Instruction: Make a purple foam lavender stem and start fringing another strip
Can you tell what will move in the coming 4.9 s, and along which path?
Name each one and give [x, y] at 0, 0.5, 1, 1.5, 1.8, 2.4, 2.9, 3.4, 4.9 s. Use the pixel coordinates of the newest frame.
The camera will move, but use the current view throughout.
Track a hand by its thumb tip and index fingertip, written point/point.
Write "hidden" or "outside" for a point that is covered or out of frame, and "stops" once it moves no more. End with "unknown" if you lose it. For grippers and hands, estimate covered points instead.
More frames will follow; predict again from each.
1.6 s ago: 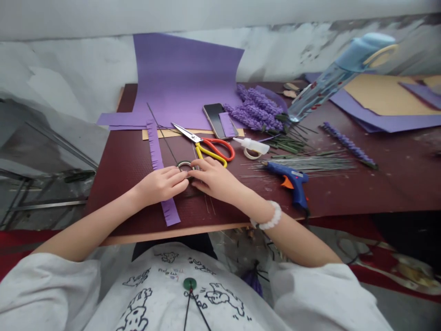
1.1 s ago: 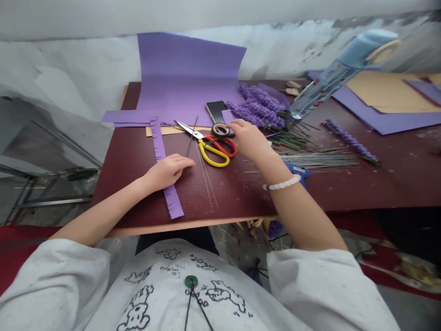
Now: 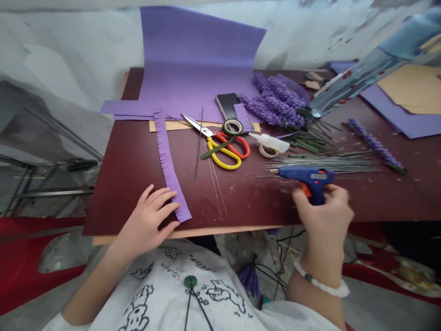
blue hot glue gun: [310, 177] [234, 190] [225, 197] [225, 197] [226, 197] [232, 205] [234, 209] [226, 195] [258, 177]
left hand: [175, 219]/[180, 206] [177, 214]/[180, 205] [176, 213]/[183, 211] [177, 216]/[185, 215] [179, 219]/[187, 215] [181, 220]/[186, 215] [182, 220]/[186, 215] [179, 218]/[180, 213] [178, 215]/[181, 214]
right hand: [293, 191]/[317, 185] [237, 205]/[243, 188] [232, 210]/[233, 194] [234, 211]/[233, 195] [236, 212]/[234, 196] [240, 218]/[238, 206] [244, 222]/[242, 208] [224, 211]/[236, 191] [264, 203]/[251, 191]

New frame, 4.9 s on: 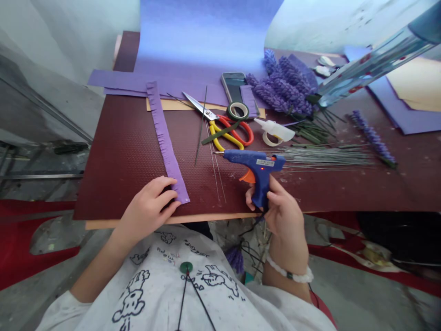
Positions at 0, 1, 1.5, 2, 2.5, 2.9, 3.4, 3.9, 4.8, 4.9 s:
green stem wire: [201, 127] [201, 127] [202, 124] [206, 143] [236, 187] [233, 184] [234, 184] [233, 194] [227, 192] [227, 192]
blue hot glue gun: [260, 164] [297, 167] stops
right hand: [264, 191]/[251, 178] [305, 174]/[322, 165] [198, 154]/[195, 157] [190, 165]/[187, 169] [204, 196]/[196, 197] [200, 196]/[192, 196] [202, 197]/[191, 196] [196, 200]/[188, 200] [184, 199]/[186, 198] [183, 198]/[186, 198]

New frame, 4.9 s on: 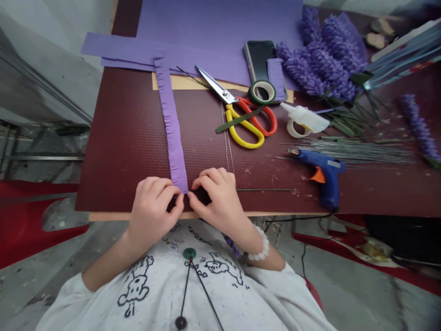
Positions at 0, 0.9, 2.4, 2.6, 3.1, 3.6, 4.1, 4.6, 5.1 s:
green stem wire: [243, 189] [241, 190] [230, 186] [231, 191] [233, 176] [226, 175] [227, 168] [224, 177] [226, 173]
left hand: [179, 195]/[179, 196] [178, 190]/[176, 197] [173, 199]/[174, 197] [174, 199]/[177, 199] [175, 191]/[175, 194] [171, 196]/[173, 195] [172, 190]/[173, 192] [171, 193]/[172, 192] [169, 187]/[169, 190]
right hand: [191, 192]/[194, 192] [194, 196]/[190, 192] [185, 193]/[183, 194] [183, 192]/[184, 195] [187, 195]/[183, 195] [182, 190]/[182, 192] [184, 193]/[183, 192] [177, 186]/[178, 189] [180, 189]/[178, 187]

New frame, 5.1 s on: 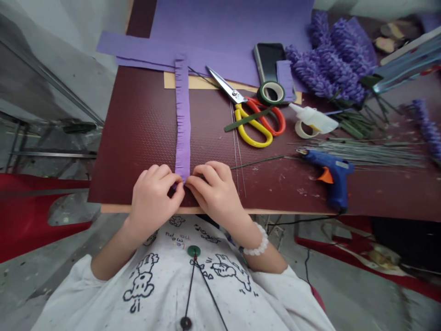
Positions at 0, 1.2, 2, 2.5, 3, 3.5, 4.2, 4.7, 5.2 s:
green stem wire: [236, 168] [234, 183] [232, 183] [233, 180] [232, 179] [231, 178] [228, 171] [230, 173] [230, 175]

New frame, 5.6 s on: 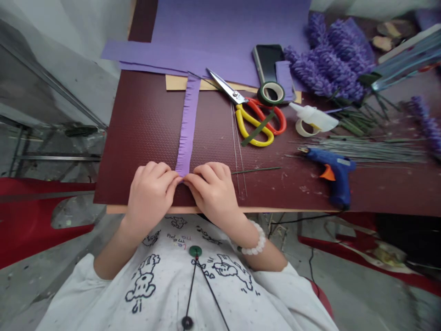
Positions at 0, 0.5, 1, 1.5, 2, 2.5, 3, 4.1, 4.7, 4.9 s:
green stem wire: [233, 173] [232, 171] [231, 176] [229, 169] [230, 167] [226, 165] [230, 175] [228, 172] [227, 178] [227, 178]
fringed purple foam strip: [188, 126] [188, 125] [183, 127] [183, 127] [183, 127] [183, 126] [189, 129] [189, 128] [189, 136] [188, 136]
left hand: [178, 178]/[178, 179] [179, 178]/[179, 175] [177, 186]/[179, 183] [177, 184]/[178, 180] [178, 179]/[178, 178] [177, 182]/[177, 176] [176, 177]/[178, 177] [176, 176]/[176, 173] [173, 186]/[177, 184] [174, 183]/[175, 182]

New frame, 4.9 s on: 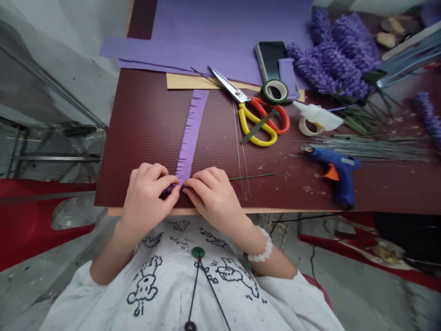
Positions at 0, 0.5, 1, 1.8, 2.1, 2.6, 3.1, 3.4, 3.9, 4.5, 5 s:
green stem wire: [231, 179] [231, 178] [231, 177] [230, 181] [235, 190] [233, 184] [235, 181] [231, 178] stops
fringed purple foam strip: [191, 136] [194, 134] [196, 133] [192, 141] [194, 141] [197, 141] [199, 141] [198, 140] [188, 144] [186, 147] [185, 149]
left hand: [176, 184]/[177, 183] [179, 184]/[179, 182] [180, 176]/[178, 173] [178, 183]/[177, 183] [176, 188]/[179, 184] [180, 181]/[180, 182] [179, 180]/[181, 178] [179, 181]/[179, 183] [183, 194]/[185, 183] [181, 191]/[178, 187] [181, 195]/[181, 188]
right hand: [188, 188]/[185, 189] [185, 178]/[186, 184] [186, 177]/[185, 181] [184, 182]/[185, 186] [185, 183]/[186, 188] [188, 183]/[186, 185] [189, 181]/[187, 181] [189, 182]/[186, 187] [189, 183]/[190, 189] stops

